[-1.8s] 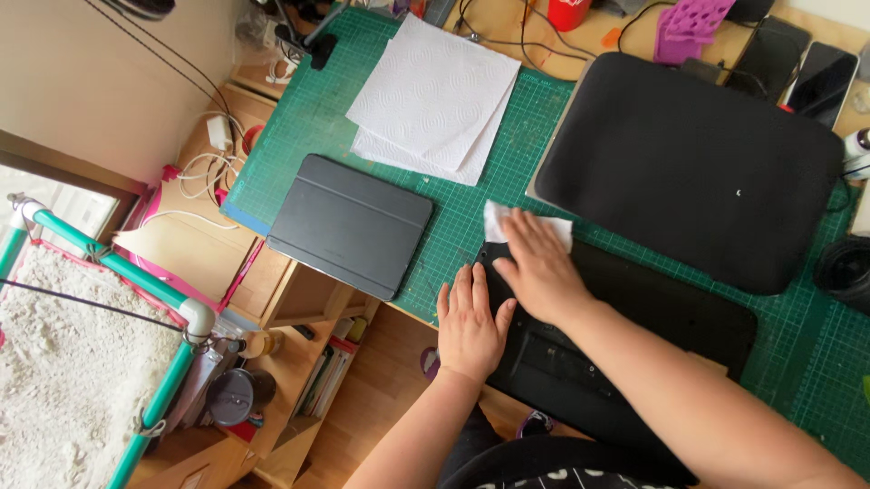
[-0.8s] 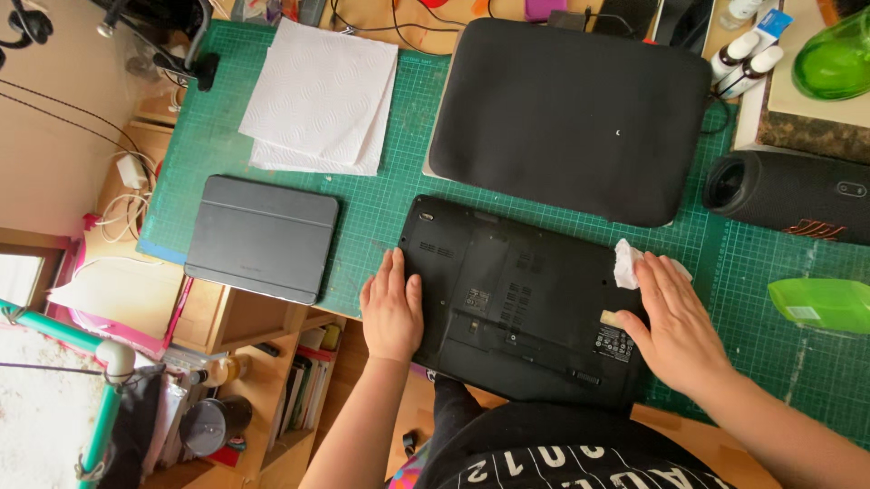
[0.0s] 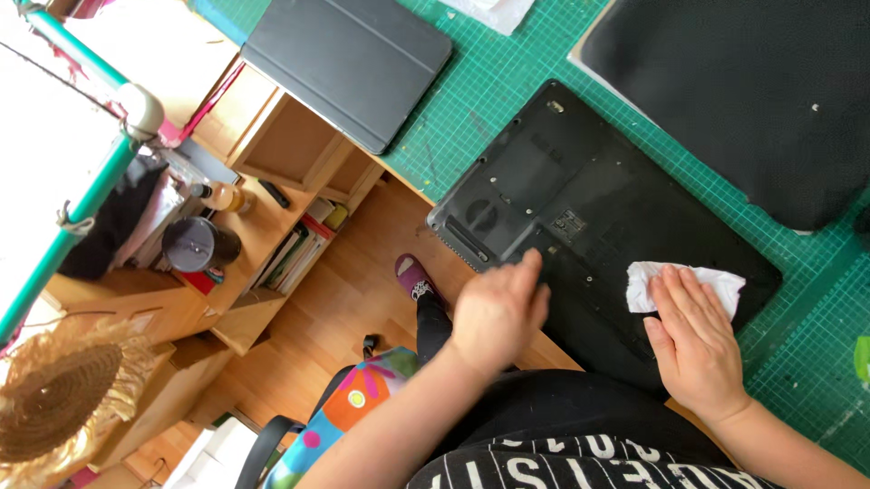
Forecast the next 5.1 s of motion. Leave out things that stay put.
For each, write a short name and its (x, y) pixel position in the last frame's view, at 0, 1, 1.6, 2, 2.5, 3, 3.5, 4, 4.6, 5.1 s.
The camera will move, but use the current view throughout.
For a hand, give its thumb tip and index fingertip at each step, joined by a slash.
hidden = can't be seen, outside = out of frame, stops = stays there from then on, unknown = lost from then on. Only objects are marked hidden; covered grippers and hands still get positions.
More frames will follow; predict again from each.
white folded wipe: (684, 288) (684, 291) (682, 293) (682, 294) (685, 296) (685, 292) (684, 291) (598, 258) (533, 285) (461, 262)
left hand: (545, 293)/(535, 256) (566, 347)/(536, 272) (563, 306)/(539, 253) (557, 305)/(542, 253) (556, 306)/(546, 255) (553, 331)/(542, 265) (574, 356)/(531, 274) (575, 358)/(529, 281) (447, 268)/(444, 268) (430, 242)/(455, 263)
right hand: (649, 319)/(655, 279) (649, 323)/(657, 284) (648, 323)/(653, 287) (648, 323)/(654, 285) (651, 324)/(658, 286) (651, 320)/(656, 284) (649, 321)/(655, 284) (570, 310)/(567, 257) (533, 303)/(518, 286) (474, 257)/(473, 250)

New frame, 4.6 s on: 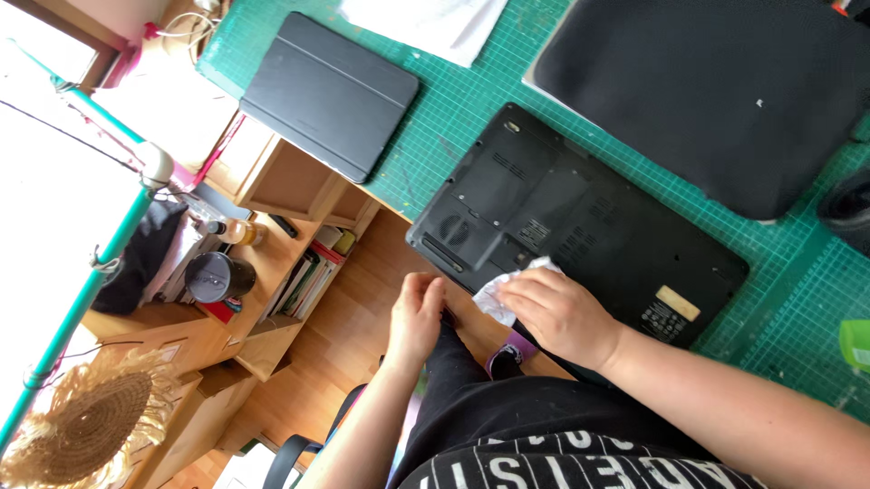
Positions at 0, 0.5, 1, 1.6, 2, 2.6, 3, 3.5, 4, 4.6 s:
white folded wipe: (510, 289) (443, 273) (415, 256) (498, 261) (538, 326) (590, 381) (486, 291) (543, 246) (593, 268) (491, 301)
left hand: (436, 281)/(435, 282) (421, 259)/(447, 276) (432, 268)/(461, 288) (440, 260)/(467, 273) (440, 261)/(470, 270) (438, 254)/(473, 275) (440, 257)/(480, 274) (520, 279)/(505, 248) (565, 299)/(557, 283) (440, 261)/(466, 275)
right hand: (512, 307)/(496, 291) (455, 268)/(453, 261) (431, 251)/(430, 248) (519, 260)/(499, 246) (550, 327)/(525, 317) (609, 387)/(582, 383) (500, 294)/(491, 283) (566, 250)/(556, 234) (629, 272)/(584, 250) (503, 325)/(484, 289)

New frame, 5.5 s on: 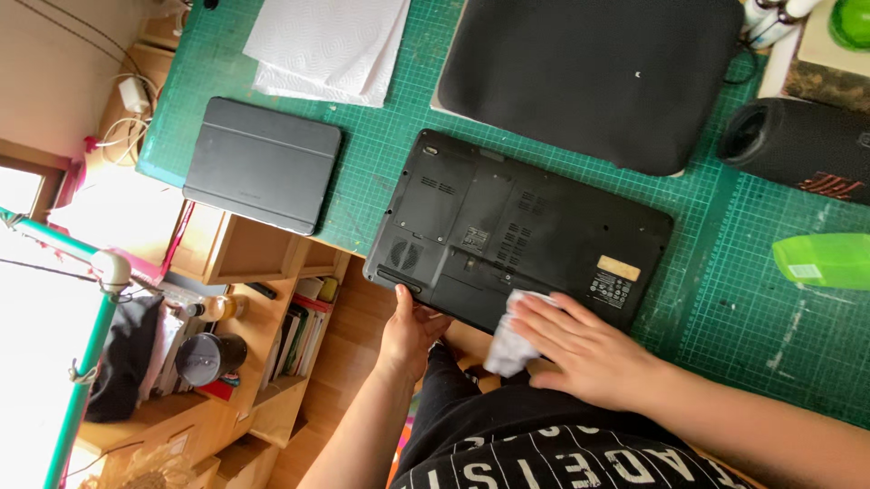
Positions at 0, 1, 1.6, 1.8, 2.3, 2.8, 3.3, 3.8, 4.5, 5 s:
white folded wipe: (518, 333) (607, 270) (508, 237) (452, 276) (557, 242) (486, 290) (481, 294) (467, 291) (504, 265) (479, 264)
left hand: (400, 287)/(439, 295) (397, 285)/(436, 299) (404, 286)/(443, 295) (407, 289)/(446, 292) (410, 294)/(440, 292) (408, 296)/(437, 293) (408, 296)/(439, 292) (408, 295)/(445, 294) (484, 333)/(467, 305) (487, 345)/(476, 302)
right hand: (532, 384)/(515, 315) (593, 315)/(616, 248) (503, 280)/(515, 216) (460, 316)/(452, 254) (558, 285)/(570, 223) (491, 298)/(486, 279) (499, 304)/(492, 280) (490, 301)/(484, 278) (522, 269)/(509, 258) (491, 272)/(473, 260)

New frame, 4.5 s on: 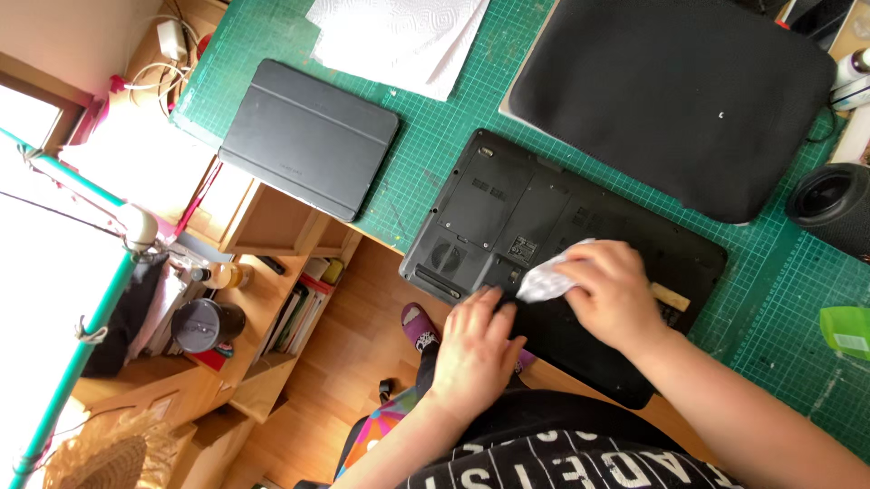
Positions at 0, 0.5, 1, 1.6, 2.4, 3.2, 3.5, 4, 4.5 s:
white folded wipe: (551, 277) (527, 272) (519, 274) (472, 266) (415, 204) (486, 150) (669, 230) (494, 166) (515, 188)
left hand: (521, 343)/(507, 311) (520, 355)/(515, 309) (516, 358)/(519, 306) (519, 369)/(518, 311) (377, 274)/(394, 278) (481, 259)/(445, 188) stops
right hand: (569, 284)/(559, 271) (537, 282)/(522, 267) (532, 284)/(515, 272) (488, 295)/(472, 258) (421, 220)/(433, 218) (500, 158)/(507, 142) (676, 243)/(693, 226) (467, 208)/(487, 155) (493, 229)/(516, 175)

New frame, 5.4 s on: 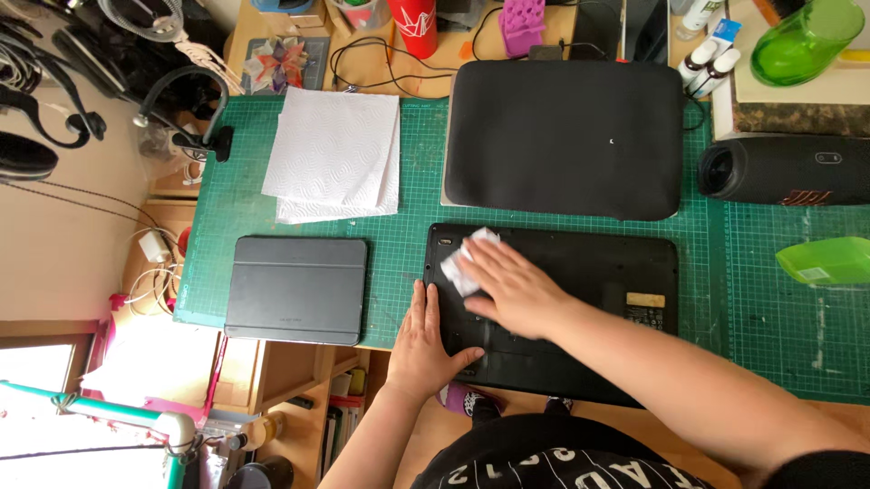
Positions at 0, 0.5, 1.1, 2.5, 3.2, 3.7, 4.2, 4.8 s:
white folded wipe: (468, 261) (461, 247) (608, 246) (497, 362) (646, 243) (672, 369) (586, 370) (668, 345)
left hand: (481, 355)/(426, 283) (479, 358)/(423, 281) (474, 353)/(420, 278) (435, 313)/(414, 282) (433, 314)/(411, 282) (433, 311)/(414, 284) (434, 315)/(412, 287) (421, 339)/(403, 331)
right hand: (465, 303)/(460, 252) (452, 290)/(456, 237) (596, 289)/(599, 234) (521, 412)/(488, 366) (648, 272)/(661, 229) (688, 425)/(669, 366) (609, 418)/(582, 388) (653, 405)/(681, 331)

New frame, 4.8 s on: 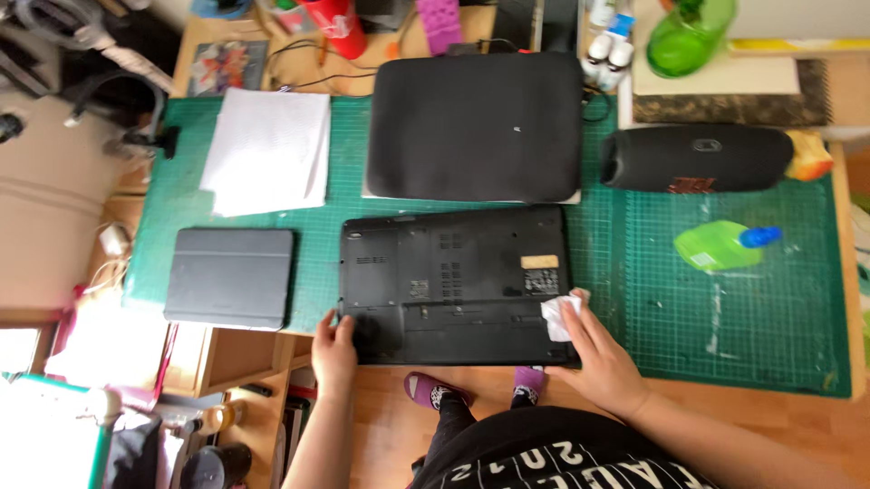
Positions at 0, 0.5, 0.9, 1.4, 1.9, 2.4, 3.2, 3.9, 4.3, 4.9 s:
black laptop: (455, 288) (464, 334) (433, 274) (455, 283) (457, 295) (454, 291) (452, 284) stops
white folded wipe: (560, 316) (582, 339) (572, 221) (566, 183) (575, 218) (582, 228) (547, 257) (604, 253) (597, 251) (528, 204)
green spray bottle with blue cap: (722, 246) (722, 246) (722, 246) (722, 246) (722, 246) (722, 246) (722, 246) (654, 306) (646, 328) (718, 220)
left hand: (350, 320)/(337, 314) (362, 373)/(342, 352) (237, 316)/(271, 287) (327, 237)/(320, 245) (359, 231)/(338, 237) (359, 224)/(329, 222) (530, 232)/(548, 237) (590, 232)/(609, 232) (582, 229)/(601, 228) (521, 228)/(522, 212)
right hand: (548, 373)/(568, 302) (587, 377)/(584, 326) (557, 280)/(563, 222) (555, 196)/(557, 207) (570, 222)/(571, 217) (590, 227)/(588, 216) (680, 275)/(726, 254) (653, 308)/(646, 255) (649, 333)/(633, 277) (722, 224)/(745, 200)

